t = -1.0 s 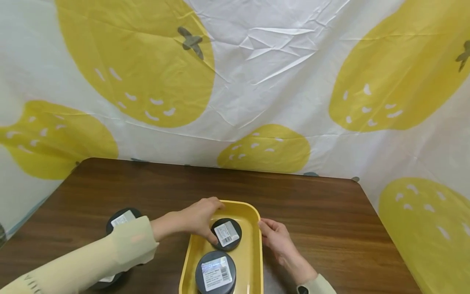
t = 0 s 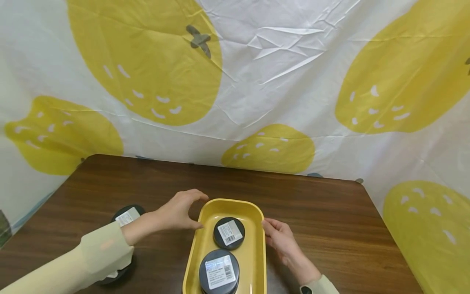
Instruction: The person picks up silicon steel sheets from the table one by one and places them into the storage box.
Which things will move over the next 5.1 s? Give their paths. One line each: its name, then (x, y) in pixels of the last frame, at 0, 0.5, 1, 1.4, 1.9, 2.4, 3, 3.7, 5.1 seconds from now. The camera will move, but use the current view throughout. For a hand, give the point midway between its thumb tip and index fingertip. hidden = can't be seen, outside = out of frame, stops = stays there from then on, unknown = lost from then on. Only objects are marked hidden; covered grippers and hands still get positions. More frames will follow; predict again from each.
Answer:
left hand: (204, 207) (196, 206) (182, 205) (174, 203) (160, 203) (147, 203) (136, 209) (132, 213) (139, 211)

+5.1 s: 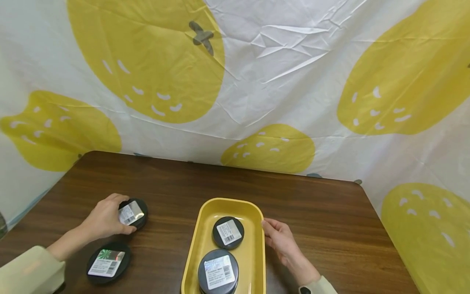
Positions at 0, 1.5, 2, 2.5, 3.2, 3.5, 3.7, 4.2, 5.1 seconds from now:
black round steel disc with white label: (132, 213) (161, 203) (174, 201) (185, 201) (201, 202) (206, 203) (209, 202) (218, 206) (227, 213)
left hand: (137, 209) (165, 199) (176, 197) (186, 197) (199, 198) (203, 198) (207, 198) (214, 202) (223, 209)

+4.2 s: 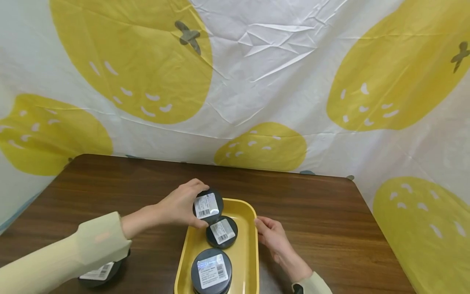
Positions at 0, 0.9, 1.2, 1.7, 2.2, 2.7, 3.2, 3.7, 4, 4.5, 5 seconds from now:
black round steel disc with white label: (208, 205) (217, 212) (219, 214) (222, 220) (223, 224) stops
left hand: (207, 201) (216, 208) (218, 210) (221, 215) (222, 219) (223, 221) (221, 219) (212, 212) (208, 209) (192, 207) (184, 209)

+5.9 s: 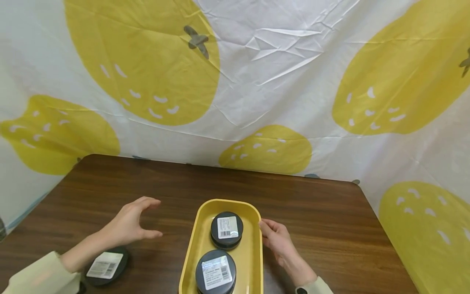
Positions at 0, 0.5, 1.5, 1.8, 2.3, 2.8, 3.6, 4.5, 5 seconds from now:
black round steel disc with white label: (107, 265) (107, 265) (107, 265) (107, 265) (107, 265) (107, 265) (108, 265) (126, 249) (141, 234)
left hand: (164, 213) (156, 216) (139, 229) (133, 233) (126, 238) (122, 246) (119, 253) (137, 239) (152, 226)

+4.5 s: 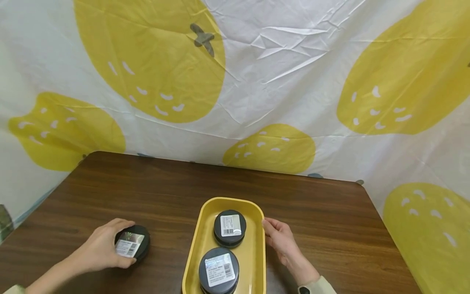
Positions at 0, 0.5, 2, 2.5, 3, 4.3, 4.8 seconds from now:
black round steel disc with white label: (131, 244) (148, 229) (182, 215) (189, 214) (192, 212) (213, 214) (221, 217)
left hand: (141, 235) (156, 222) (187, 209) (192, 209) (196, 207) (214, 208) (222, 213)

